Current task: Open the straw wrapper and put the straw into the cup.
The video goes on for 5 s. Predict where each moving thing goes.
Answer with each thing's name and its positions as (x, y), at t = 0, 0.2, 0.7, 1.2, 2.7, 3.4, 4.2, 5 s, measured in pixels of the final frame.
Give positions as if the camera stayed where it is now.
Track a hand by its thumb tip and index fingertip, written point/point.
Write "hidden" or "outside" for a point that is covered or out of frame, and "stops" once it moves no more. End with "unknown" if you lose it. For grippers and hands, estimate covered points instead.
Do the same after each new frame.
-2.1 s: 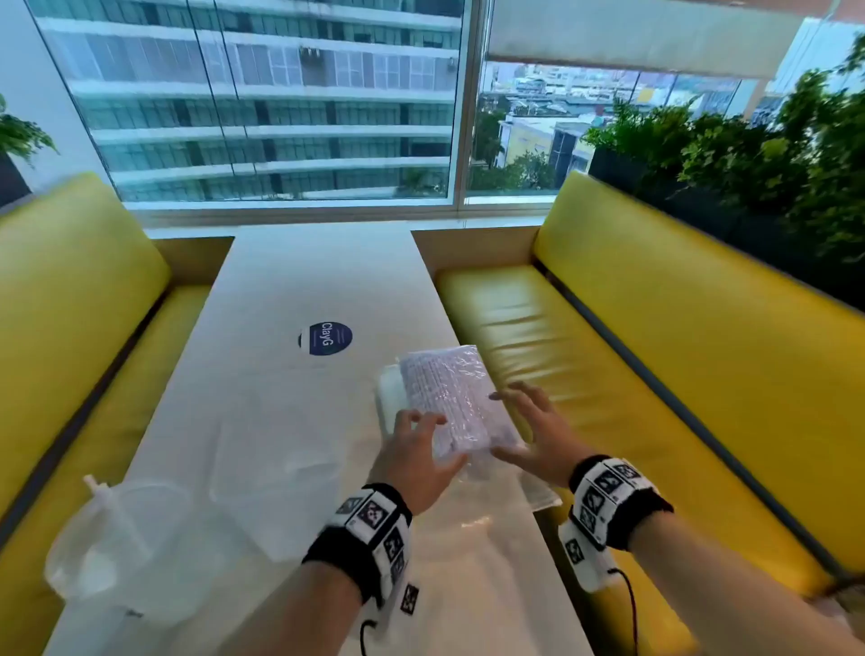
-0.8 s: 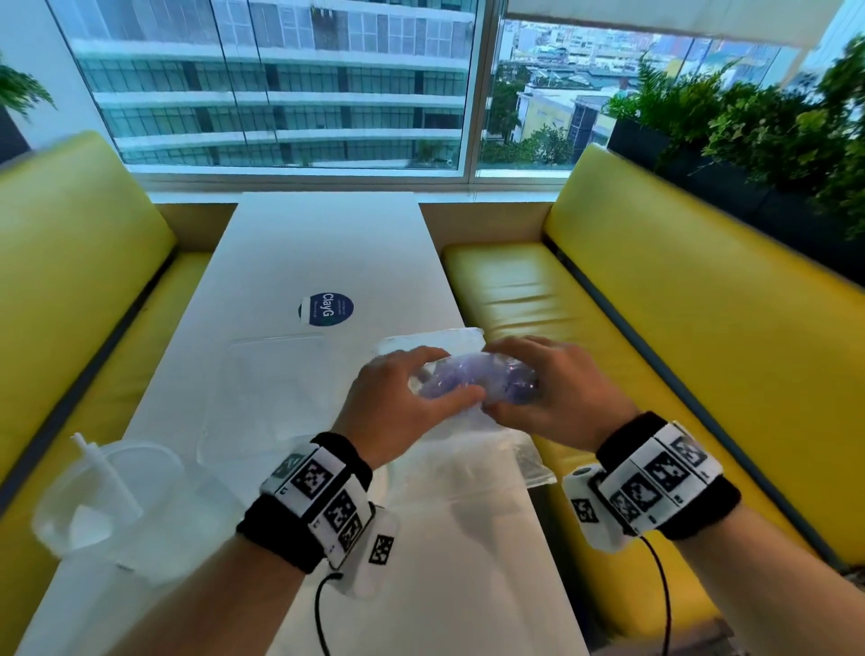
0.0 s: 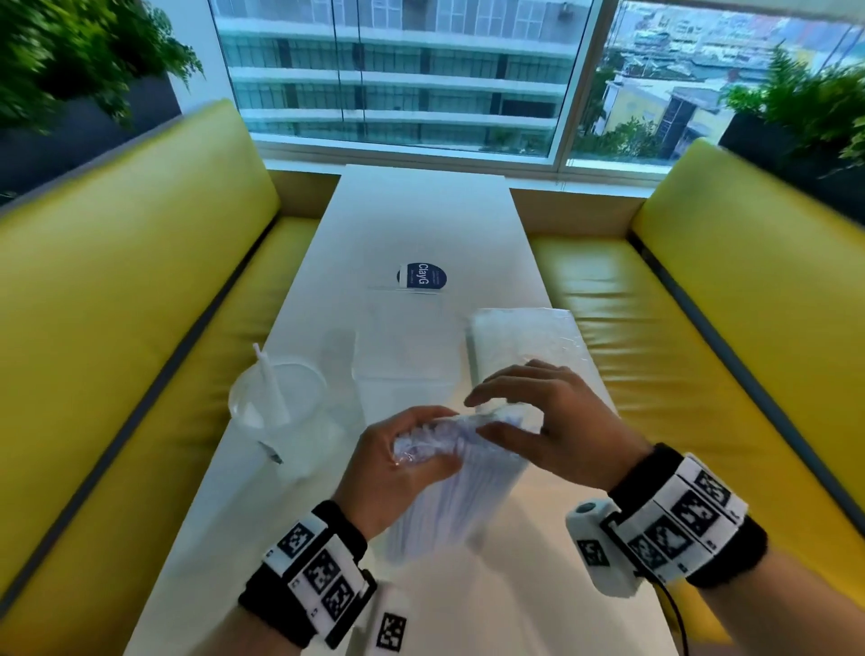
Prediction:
plastic pack of white straws: (453, 480) (435, 482) (415, 471) (436, 481) (424, 490) (422, 492) (423, 485) (335, 489)
left hand: (461, 461)/(456, 422) (441, 462)/(436, 424) (428, 463)/(422, 417) (389, 429)/(388, 436) (409, 536)/(406, 441) (410, 546)/(396, 479) (426, 541)/(411, 489) (362, 533)/(346, 469)
right hand: (476, 425)/(467, 405) (462, 387)/(455, 383) (442, 410)/(431, 386) (442, 375)/(445, 389) (440, 555)/(435, 444) (440, 545)/(438, 478) (435, 542)/(435, 485) (395, 497)/(387, 433)

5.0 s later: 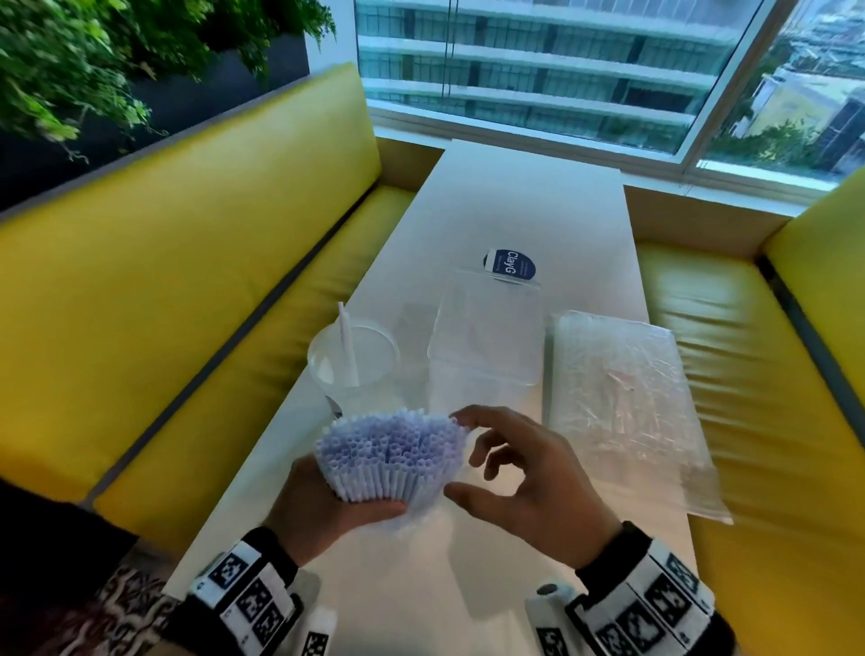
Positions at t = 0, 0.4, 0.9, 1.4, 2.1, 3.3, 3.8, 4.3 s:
plastic pack of white straws: (392, 463) (317, 447) (300, 445) (297, 442) (299, 444) (287, 442) stops
bunch of white straws: hidden hidden (342, 404) (342, 385) (357, 354) (283, 336) stops
left hand: (411, 514)/(405, 445) (332, 494)/(315, 437) (301, 488)/(300, 435) (306, 486)/(292, 432) (304, 484)/(291, 434) (282, 479)/(279, 433) stops
right hand: (451, 489)/(455, 421) (372, 455)/(372, 415) (328, 421)/(341, 385) (309, 393)/(326, 381) (315, 360)/(346, 377) (342, 273)/(362, 270) (325, 433)/(316, 392) (317, 431)/(310, 389)

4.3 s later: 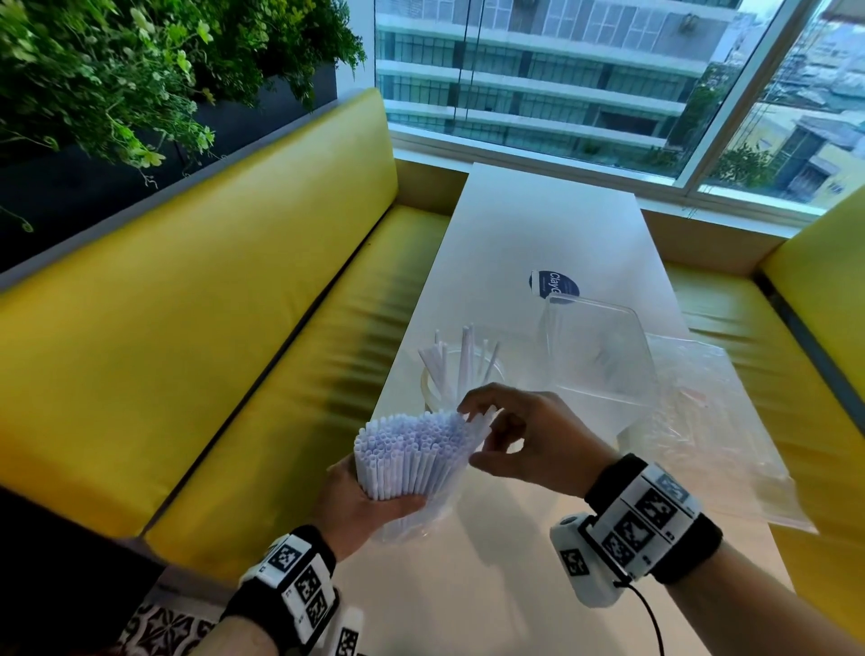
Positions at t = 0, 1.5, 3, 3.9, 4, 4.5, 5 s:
bunch of white straws: (477, 426) (491, 384) hidden hidden hidden hidden hidden
right hand: (471, 457)/(462, 417) (450, 398)/(473, 408) (446, 395)/(460, 328) (461, 334)/(447, 324) (463, 337)/(446, 329) (477, 406)/(425, 377) (461, 415)/(453, 394)

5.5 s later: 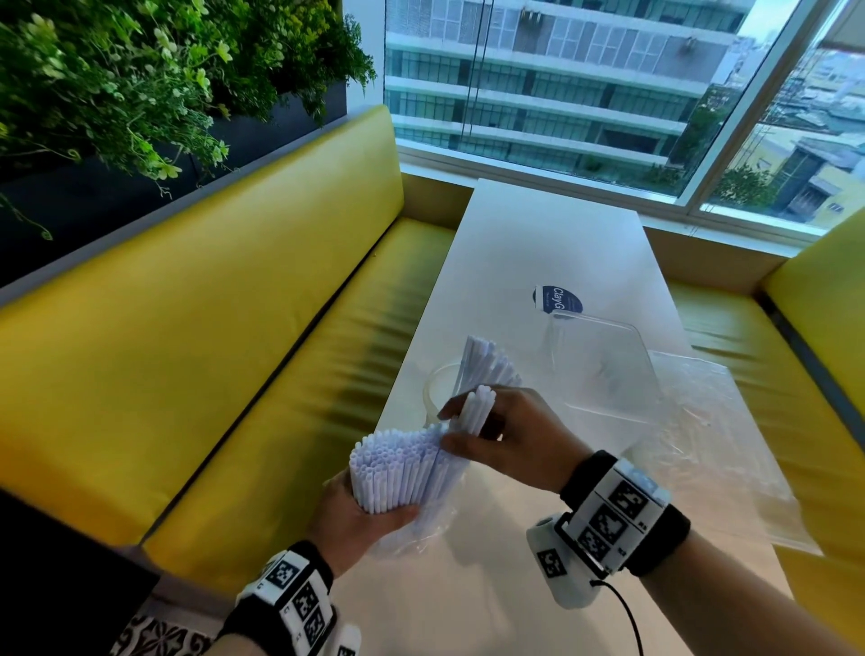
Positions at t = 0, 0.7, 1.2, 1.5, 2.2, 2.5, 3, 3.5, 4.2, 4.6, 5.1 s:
bunch of white straws: (484, 368) (484, 368) (484, 368) (484, 368) (446, 373) (455, 379) (468, 358) stops
bunch of white straws: (469, 422) (531, 271) hidden hidden hidden hidden hidden hidden hidden hidden hidden
bunch of white straws: hidden hidden hidden hidden hidden hidden hidden (463, 424) (462, 413) (461, 411) (459, 399)
right hand: (443, 439)/(445, 420) (527, 235)/(536, 242) (470, 352)/(492, 310) (457, 375)/(471, 325) (454, 347)/(450, 342) (459, 347)/(448, 346) (461, 465)/(439, 419) (458, 445)/(452, 415) (438, 422)/(444, 411) (431, 422)/(440, 411) (423, 421)/(438, 410)

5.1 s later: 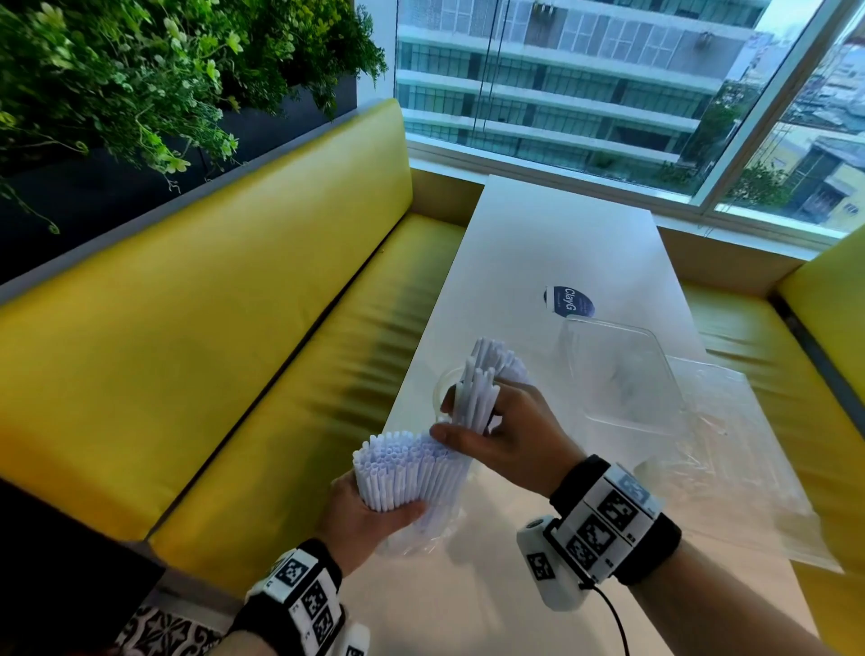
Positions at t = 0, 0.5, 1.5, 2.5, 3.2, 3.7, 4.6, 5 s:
bunch of white straws: (499, 364) (499, 364) (499, 364) (499, 364) (467, 386) (488, 374) stops
bunch of white straws: (472, 406) (492, 379) (504, 359) hidden hidden hidden hidden hidden
right hand: (435, 428)/(450, 417) (462, 373)/(475, 380) (490, 335)/(502, 318) (442, 386)/(459, 316) (477, 356)/(460, 344) (471, 433)/(435, 400) (441, 441)/(447, 430) (442, 417)/(457, 422)

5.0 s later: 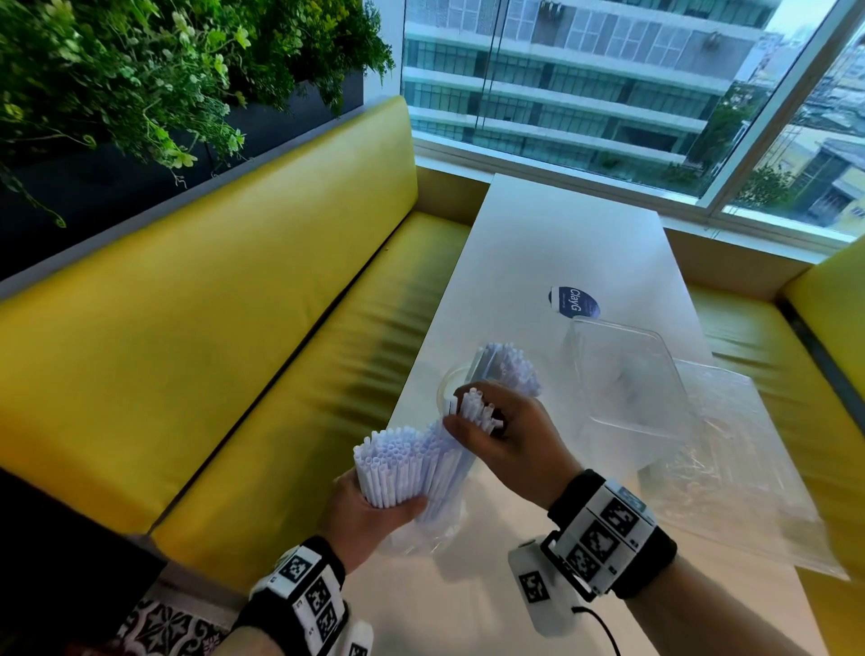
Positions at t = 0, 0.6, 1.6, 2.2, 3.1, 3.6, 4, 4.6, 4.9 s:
bunch of white straws: (469, 422) (474, 399) (521, 341) hidden hidden hidden hidden hidden hidden
bunch of white straws: hidden hidden hidden hidden hidden (457, 449) (457, 460) (461, 457) (471, 434)
right hand: (447, 417)/(463, 423) (448, 383)/(458, 390) (518, 302)/(526, 312) (468, 373)/(473, 325) (488, 375)/(464, 362) (442, 469)/(448, 438) (439, 476)/(439, 464) (442, 475)/(448, 469) (451, 446)/(462, 449)

